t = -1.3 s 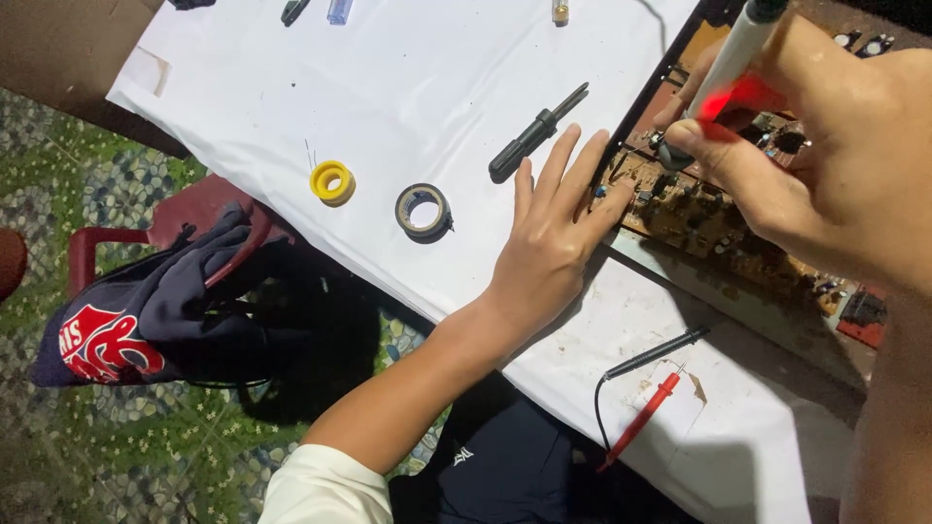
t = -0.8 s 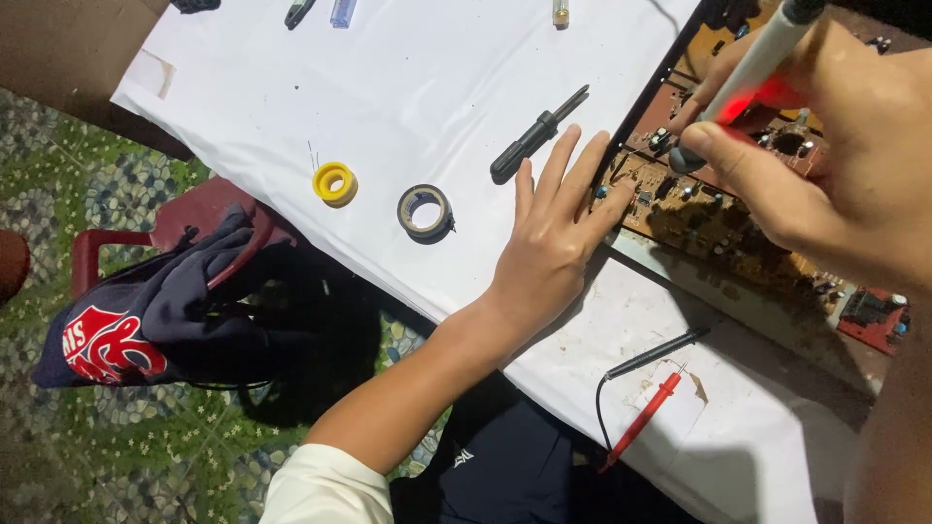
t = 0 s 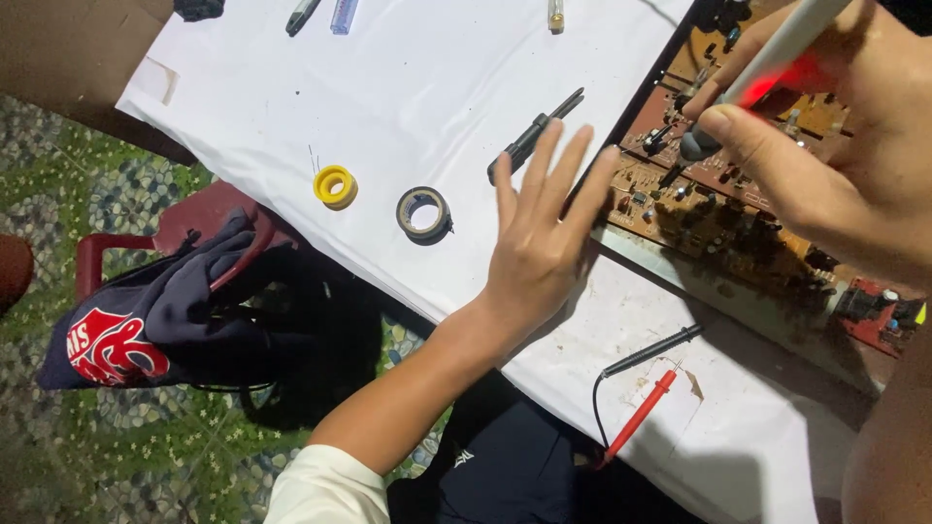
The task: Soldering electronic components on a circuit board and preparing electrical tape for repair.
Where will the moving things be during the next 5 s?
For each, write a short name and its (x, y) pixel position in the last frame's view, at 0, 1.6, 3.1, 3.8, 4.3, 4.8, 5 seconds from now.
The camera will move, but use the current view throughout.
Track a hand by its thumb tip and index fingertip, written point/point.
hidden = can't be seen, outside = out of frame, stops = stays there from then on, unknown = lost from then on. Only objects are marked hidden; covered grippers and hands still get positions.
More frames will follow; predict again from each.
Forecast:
soldering iron with red light: (763, 79) hidden hidden outside outside outside outside
left hand: (561, 204)/(609, 156) (515, 398)/(489, 384) (478, 364)/(417, 334) (471, 360)/(413, 333) stops
right hand: (709, 102)/(729, 80) outside outside outside/(623, 0) outside/(615, 5) outside (549, 23)/outside

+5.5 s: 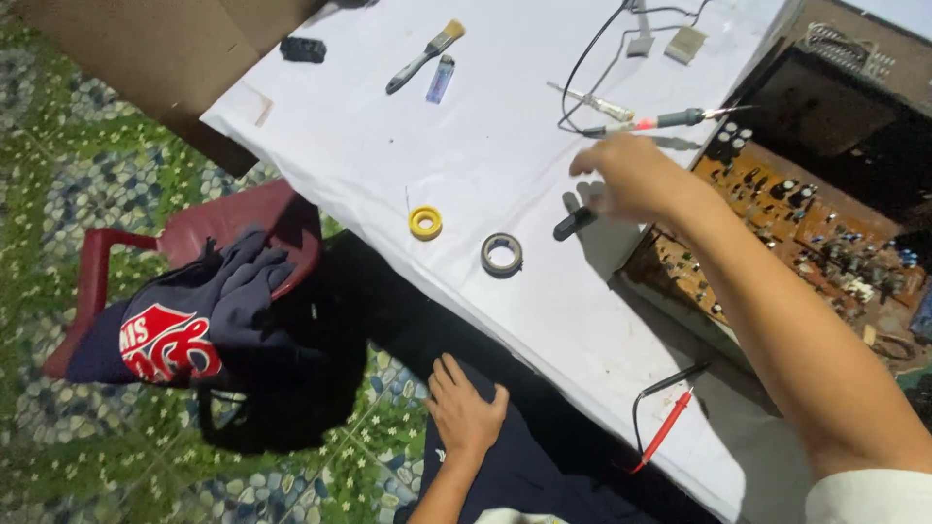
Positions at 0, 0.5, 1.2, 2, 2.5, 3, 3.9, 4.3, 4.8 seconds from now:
black electrical tape roll: (501, 255) (501, 255) (520, 276) (559, 420) (549, 425) (564, 429) (599, 414) (612, 408) (598, 416)
left hand: (497, 387)/(445, 356) (496, 392)/(446, 360) (458, 400)/(442, 371) (517, 378)/(566, 402) (503, 430)/(540, 438) (536, 457)/(555, 452) (625, 438)/(598, 428) (639, 432)/(608, 423) (620, 431)/(600, 423)
right hand: (585, 198)/(575, 177) (546, 267)/(532, 233) (512, 287)/(520, 281) (566, 392)/(563, 422) (592, 442)/(576, 413) (598, 441)/(596, 417) (635, 416)/(629, 417) (649, 411)/(643, 405) (632, 425)/(629, 419)

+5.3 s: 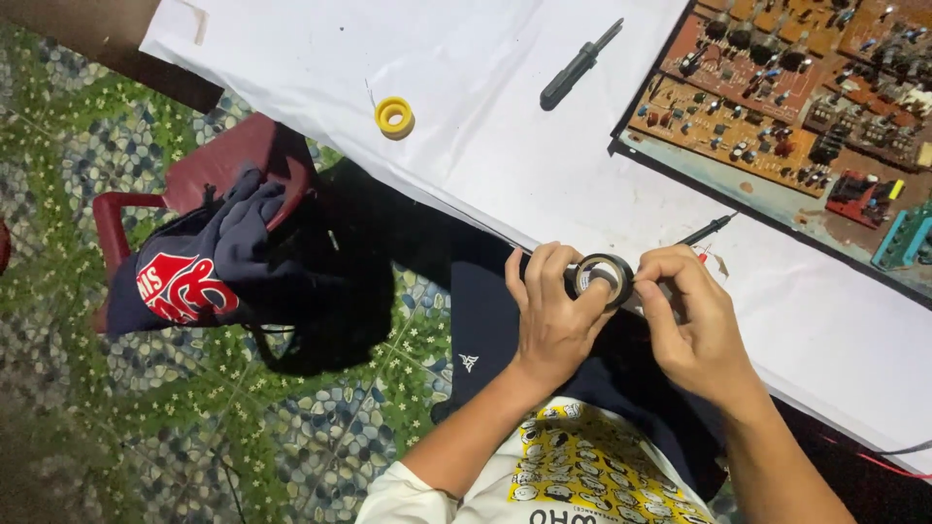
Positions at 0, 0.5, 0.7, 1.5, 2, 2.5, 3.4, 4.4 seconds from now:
black electrical tape roll: (603, 281) (619, 285) (601, 283) (600, 297) (577, 339) (589, 342) (603, 379) (608, 374)
left hand: (621, 294)/(595, 291) (653, 303)/(612, 297) (635, 290)/(589, 300) (626, 320)/(594, 314) (613, 355)/(579, 361) (610, 368)/(593, 368) (620, 431)/(597, 400) (559, 331)/(561, 305)
right hand: (644, 283)/(640, 283) (689, 278)/(685, 275) (666, 278)/(660, 273) (640, 317)/(665, 315) (625, 347)/(642, 352) (629, 373)/(647, 382) (633, 405)/(662, 414) (727, 444)/(695, 430)

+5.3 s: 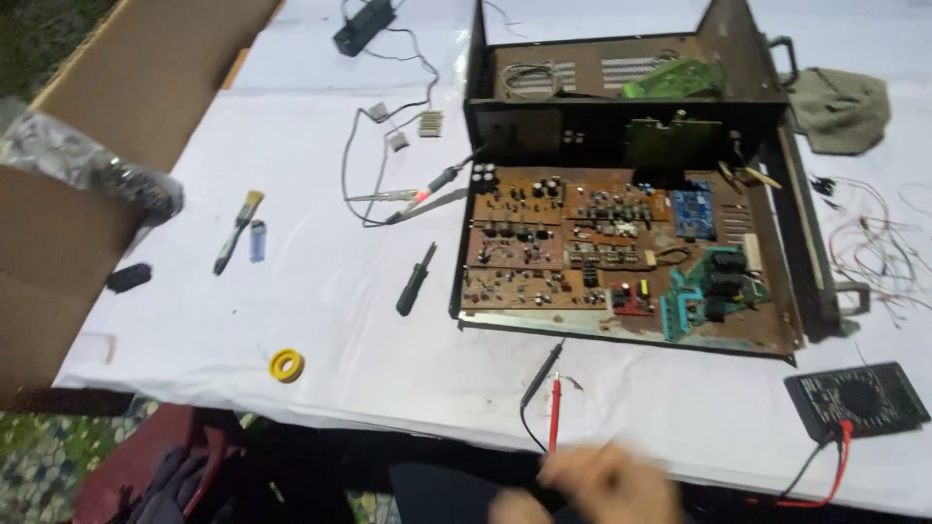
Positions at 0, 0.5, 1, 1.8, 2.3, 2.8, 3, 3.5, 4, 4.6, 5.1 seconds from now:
black electrical tape roll: (512, 459) (507, 422) (522, 451) (516, 464) (521, 470) outside (452, 425) (379, 351) stops
small piece of black tape: hidden hidden hidden hidden hidden (637, 346) (560, 342) (500, 282) (488, 280) (484, 289) (484, 293)
left hand: (497, 466)/(492, 468) (529, 431)/(519, 454) (536, 458)/(525, 470) (525, 482)/(517, 492) (526, 466)/(521, 494) (481, 493)/outside (452, 402)/(441, 430) (443, 365)/(389, 337) (470, 365)/(419, 338) (475, 359)/(429, 332) (476, 358)/(433, 335)
right hand: (589, 451)/(599, 474) (574, 453)/(570, 423) (528, 472)/(520, 437) (533, 479)/(532, 470) (542, 481)/(549, 480) (652, 338)/(655, 342) (565, 336)/(571, 329) (507, 283)/(503, 281) (492, 278)/(490, 278) (488, 284)/(485, 283) (490, 289)/(480, 284)

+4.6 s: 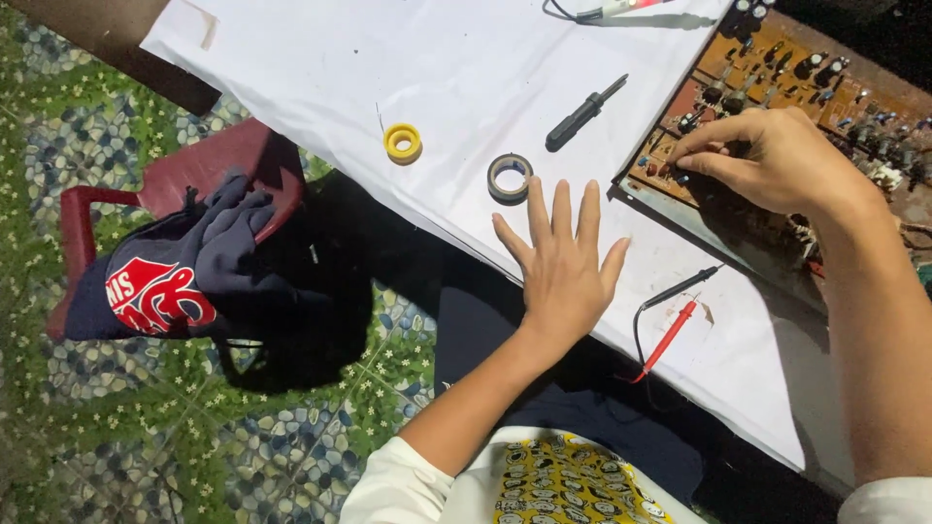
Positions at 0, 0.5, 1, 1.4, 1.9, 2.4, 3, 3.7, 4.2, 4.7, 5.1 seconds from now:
right hand: (685, 161)/(676, 159) (683, 168)/(674, 156) (685, 167)/(703, 145) (682, 169)/(679, 160) (681, 172)/(675, 158) (679, 171)/(677, 161) (677, 168)/(688, 166) (678, 167)/(681, 159) (681, 169)/(684, 157) (681, 168)/(681, 153) (682, 173)/(678, 152)

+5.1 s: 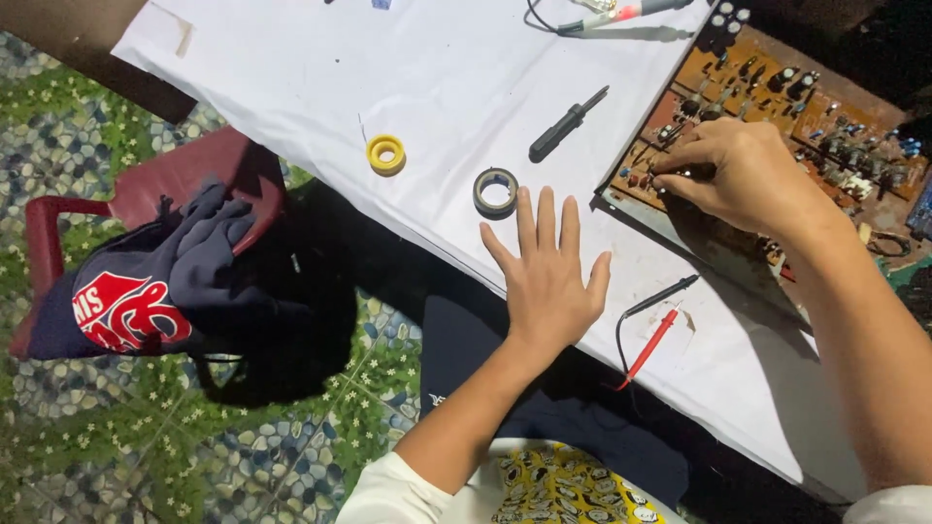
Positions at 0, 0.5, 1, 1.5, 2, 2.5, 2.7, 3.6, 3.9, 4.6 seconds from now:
left hand: (608, 252)/(571, 197) (607, 253)/(570, 196) (607, 251)/(570, 196) (606, 254)/(570, 197) (605, 253)/(569, 197) (605, 254)/(569, 198) (605, 254)/(569, 198) (604, 254)/(569, 197) (605, 252)/(569, 195) (534, 339)/(546, 334)
right hand: (662, 184)/(657, 164) (656, 182)/(657, 164) (655, 181)/(660, 175) (656, 178)/(662, 174) (654, 180)/(667, 182) (652, 178)/(663, 175) (655, 180)/(673, 177) (656, 173)/(666, 172) (770, 180)/(761, 163) (810, 287)/(844, 240)

